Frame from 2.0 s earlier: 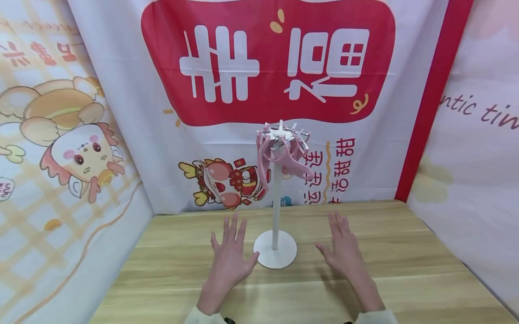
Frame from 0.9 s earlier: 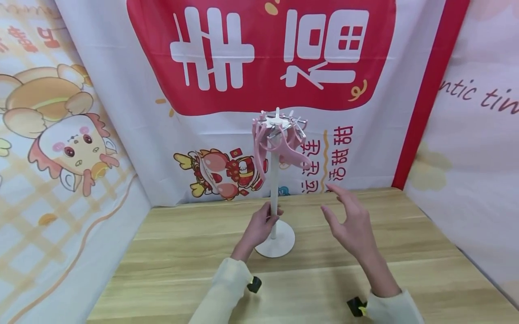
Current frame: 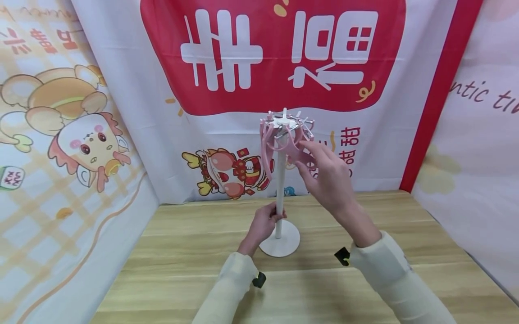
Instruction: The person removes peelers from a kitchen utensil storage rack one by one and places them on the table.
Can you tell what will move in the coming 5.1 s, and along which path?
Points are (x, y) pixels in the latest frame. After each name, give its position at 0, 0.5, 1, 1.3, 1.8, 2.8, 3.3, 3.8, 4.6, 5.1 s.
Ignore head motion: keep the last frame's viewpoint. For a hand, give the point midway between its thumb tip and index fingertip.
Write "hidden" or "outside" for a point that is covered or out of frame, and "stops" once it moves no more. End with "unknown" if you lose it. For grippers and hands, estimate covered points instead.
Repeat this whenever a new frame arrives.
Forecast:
pink Y-shaped peeler: (292, 149) (291, 150) (292, 146) (294, 144) (298, 140) (308, 161) (309, 175) (316, 191) (319, 213) (322, 226)
right hand: (292, 154) (287, 151) (291, 147) (293, 144) (298, 136) (305, 166) (304, 182) (308, 195) (311, 215) (317, 227)

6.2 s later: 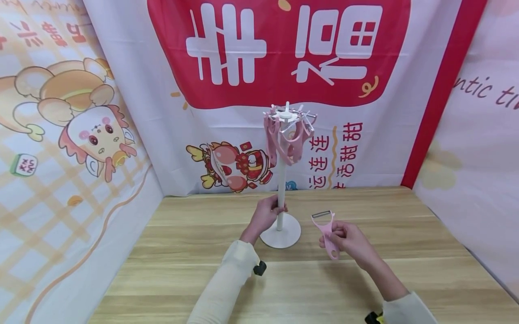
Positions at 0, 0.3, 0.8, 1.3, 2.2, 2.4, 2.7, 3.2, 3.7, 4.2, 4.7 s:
pink Y-shaped peeler: (327, 233) (328, 236) (328, 242) (329, 250) (328, 257) stops
right hand: (322, 233) (324, 235) (325, 243) (327, 245) (326, 250) (327, 249) (329, 249) (324, 231) (314, 206) (307, 181) (302, 161)

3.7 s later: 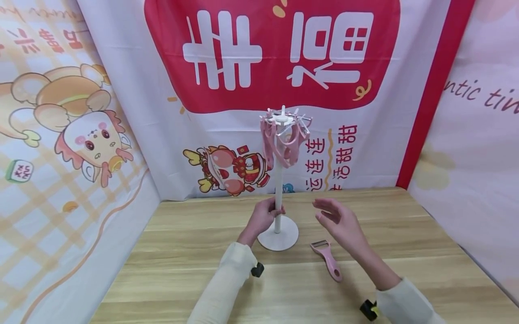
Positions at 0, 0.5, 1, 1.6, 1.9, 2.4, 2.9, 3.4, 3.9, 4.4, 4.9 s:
pink Y-shaped peeler: (289, 146) (289, 146) (289, 146) (289, 146) (290, 145) (294, 145) (295, 145) (296, 143) (297, 146) (304, 154) (311, 164)
right hand: (311, 207) (304, 183) (298, 163) (289, 147) (287, 144) (287, 144) (288, 144) (290, 142) (290, 146) (298, 154) (306, 168)

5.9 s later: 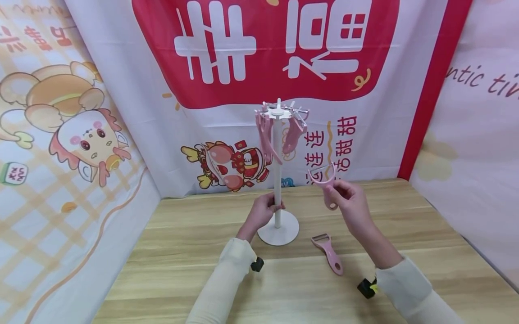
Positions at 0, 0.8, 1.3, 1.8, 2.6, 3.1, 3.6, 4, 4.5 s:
pink Y-shaped peeler: (327, 186) (336, 207) (340, 217) (343, 227) (344, 240) (344, 245) (343, 249) stops
right hand: (320, 188) (330, 209) (335, 217) (337, 225) (342, 239) (341, 242) (341, 243) (340, 246) (343, 243)

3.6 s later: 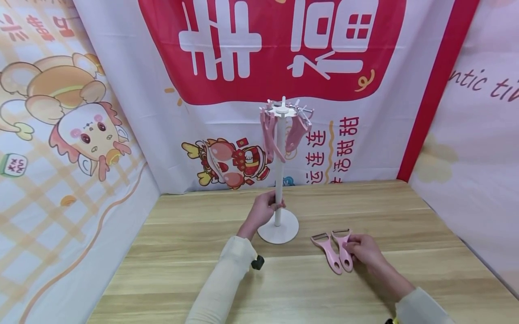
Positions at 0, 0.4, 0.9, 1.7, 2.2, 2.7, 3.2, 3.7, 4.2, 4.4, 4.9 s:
right hand: (341, 243) (340, 246) (343, 243) (329, 202) (315, 178) (307, 154) (297, 137) (291, 133) (294, 131) (294, 130) (303, 125)

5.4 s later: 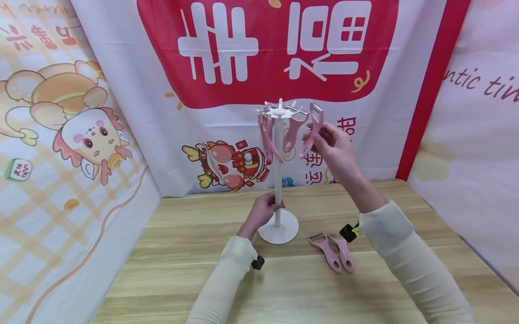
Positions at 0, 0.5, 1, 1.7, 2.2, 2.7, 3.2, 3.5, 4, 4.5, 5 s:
pink Y-shaped peeler: (313, 131) (328, 140) (335, 154) (340, 178) (350, 193) (357, 212) (360, 225) (361, 230) (362, 242) (364, 246) (366, 248)
right hand: (305, 131) (319, 141) (326, 155) (332, 179) (340, 195) (349, 212) (352, 225) (356, 230) (359, 239) (361, 241) (362, 244)

